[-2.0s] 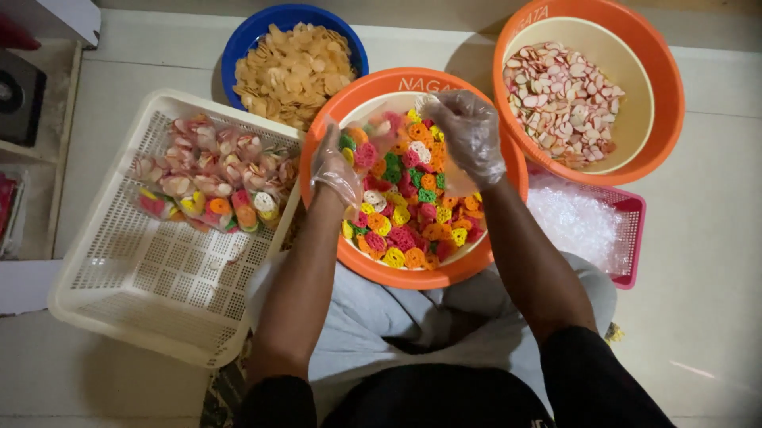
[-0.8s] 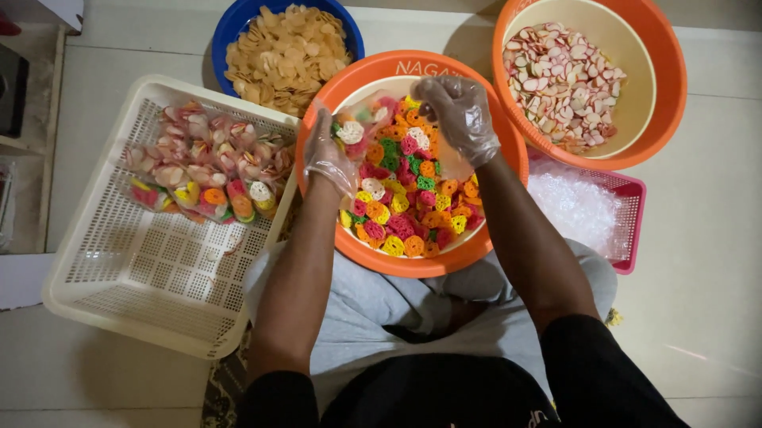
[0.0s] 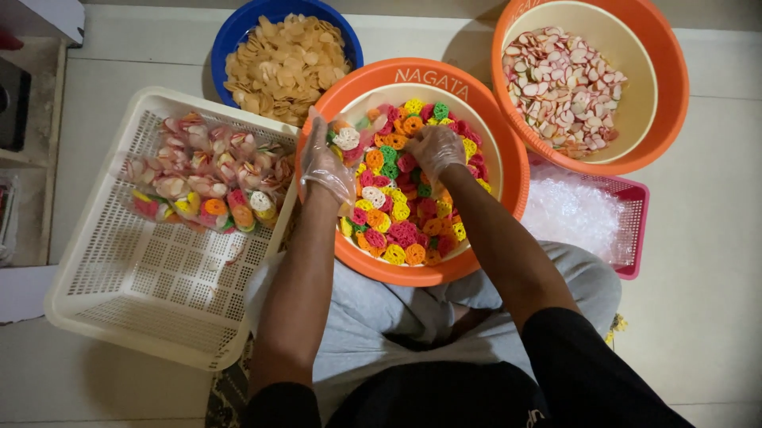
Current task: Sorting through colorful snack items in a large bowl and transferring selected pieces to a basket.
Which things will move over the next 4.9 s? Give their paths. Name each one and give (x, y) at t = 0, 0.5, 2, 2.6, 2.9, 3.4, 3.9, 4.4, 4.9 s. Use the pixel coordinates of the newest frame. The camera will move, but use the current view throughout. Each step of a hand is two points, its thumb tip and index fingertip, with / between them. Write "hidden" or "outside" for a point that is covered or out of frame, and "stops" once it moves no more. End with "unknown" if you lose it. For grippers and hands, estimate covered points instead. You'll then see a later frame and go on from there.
clear plastic bag of crackers: (356, 136) (357, 143) (374, 155) (356, 143) (346, 140) (348, 140) (359, 143) (370, 151) (381, 161)
white flower cracker: (417, 150) (417, 150) (379, 149) (347, 148) (339, 143) (339, 145) (353, 147) (369, 152) hidden
green flower cracker: hidden hidden hidden hidden hidden (390, 159) (427, 121) (394, 143) (386, 155)
left hand: (319, 115)/(333, 123) (319, 116)/(341, 135) (352, 128)/(368, 146) (328, 119)/(347, 136) (318, 120)/(332, 126) (313, 116)/(330, 124) (331, 118)/(343, 132) (352, 123)/(360, 132) (388, 123)/(392, 127)
right hand: (406, 144)/(412, 146) (408, 152)/(418, 158) (400, 140)/(396, 135) (389, 149)/(389, 132) (385, 170)/(377, 140) (386, 162)/(390, 158) (436, 123)/(432, 126) (391, 134)/(392, 142) (386, 144)/(393, 155)

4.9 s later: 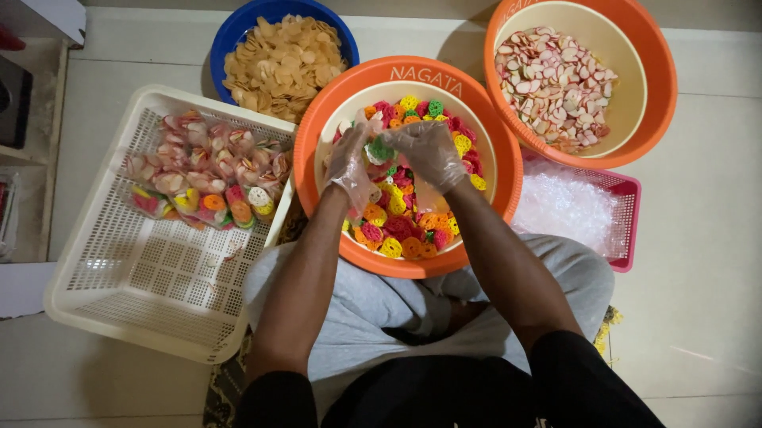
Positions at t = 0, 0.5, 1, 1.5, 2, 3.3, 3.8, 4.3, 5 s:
clear plastic bag of crackers: (376, 155) (375, 148) (342, 132) (346, 133) (351, 135) (371, 154) (370, 146) (315, 130) (316, 130)
green flower cracker: (381, 149) (373, 137) (333, 125) (337, 124) (343, 129) (365, 144) (359, 141) (301, 125) (304, 128)
pink flower cracker: hidden hidden hidden hidden (423, 142) (383, 155) (372, 149) (317, 126) (322, 130)
left hand: (382, 116)/(387, 122) (377, 112)/(366, 120) (319, 105)/(330, 120) (322, 105)/(329, 120) (334, 109)/(337, 121) (360, 108)/(374, 121) (355, 108)/(365, 127) (285, 99)/(305, 112) (283, 103)/(294, 112)
right hand: (381, 137)/(387, 148) (382, 135)/(390, 141) (393, 145)/(395, 135) (398, 157)/(406, 153) (411, 150)/(419, 149) (381, 160)/(392, 160) (390, 131)/(386, 128) (365, 161)/(363, 158) (342, 202)/(349, 192)

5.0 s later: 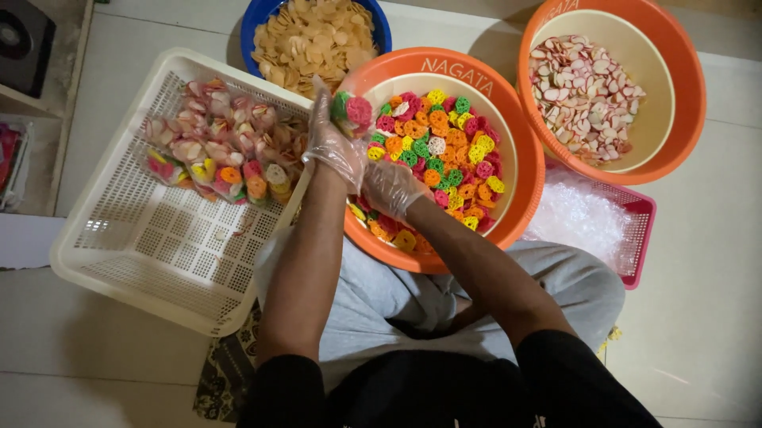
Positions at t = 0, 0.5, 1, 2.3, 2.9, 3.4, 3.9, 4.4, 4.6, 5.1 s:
clear plastic bag of crackers: (352, 111) (376, 116) (407, 132) (361, 113) (353, 111) (372, 117) (400, 131) (410, 139) (418, 137) (469, 163)
green flower cracker: (341, 107) (358, 109) (393, 128) (348, 109) (341, 106) (356, 112) (391, 126) (398, 134) (403, 135) hidden
pink flower cracker: (358, 111) (380, 116) (410, 139) (366, 109) (359, 105) (376, 112) (411, 133) (417, 141) (423, 138) hidden
yellow flower cracker: hidden (415, 141) (451, 116) (363, 94) (357, 93) (375, 100) (409, 117) hidden hidden hidden
white flower cracker: hidden (394, 181) (394, 181) (394, 181) (384, 182) (427, 143) (438, 122) (433, 132) (439, 139) (457, 156)
left hand: (324, 79)/(332, 89) (347, 81)/(342, 83) (395, 92)/(389, 96) (337, 81)/(353, 99) (317, 82)/(359, 82) (343, 79)/(353, 98) (378, 91)/(394, 105) (391, 98)/(405, 106) (398, 103)/(409, 112) (479, 160)/(467, 151)
right hand: (360, 188)/(368, 179) (422, 148)/(418, 147) (447, 112)/(455, 113) (420, 134)/(419, 131) (391, 182)/(387, 188) (428, 149)/(430, 141) (438, 122)/(439, 123) (455, 134)/(440, 115) (463, 119)/(446, 104) (489, 129)/(482, 128)

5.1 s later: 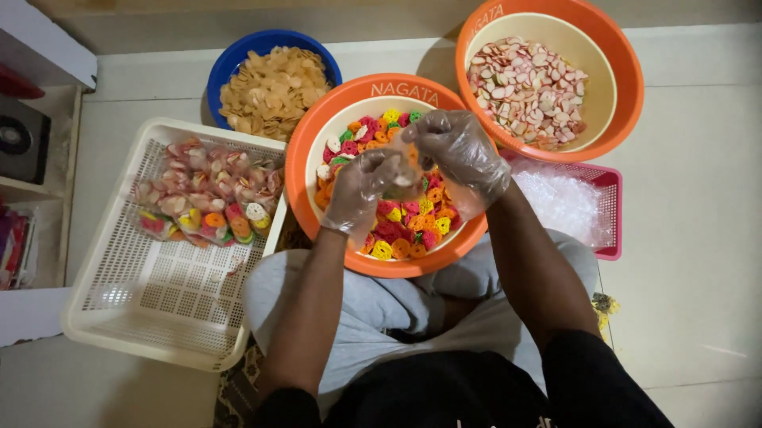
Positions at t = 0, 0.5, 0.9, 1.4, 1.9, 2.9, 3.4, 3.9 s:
clear plastic bag of crackers: (400, 169) (408, 173) (406, 181) (375, 180) (346, 172) (380, 192) stops
white flower cracker: (392, 165) (410, 178) (404, 189) (374, 180) (344, 176) hidden hidden hidden
pink flower cracker: hidden hidden hidden hidden (408, 207) (399, 181) (387, 186) (386, 180)
left hand: (406, 165)/(398, 159) (375, 147)/(399, 156) (384, 163)/(416, 166) (358, 172)/(380, 175) (330, 172)/(349, 176) (365, 161)/(370, 180) (367, 164)/(370, 175) (360, 162)/(368, 165)
right hand: (409, 137)/(403, 137) (419, 156)/(410, 143) (425, 174)/(418, 146) (447, 162)/(443, 155) (400, 210)/(410, 211) (399, 179)/(398, 178) (403, 175)/(399, 177) (402, 180)/(404, 183)

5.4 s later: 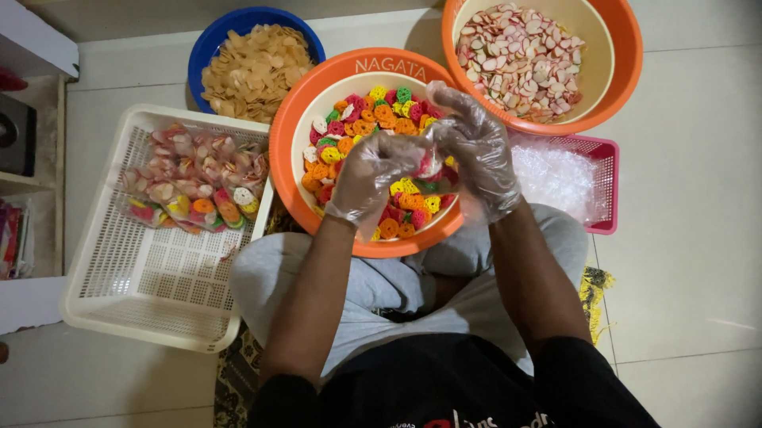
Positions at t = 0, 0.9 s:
clear plastic bag of crackers: (424, 159) (390, 166)
left hand: (424, 149)/(418, 154) (397, 137)/(381, 144)
right hand: (433, 129)/(438, 84) (384, 155)/(390, 148)

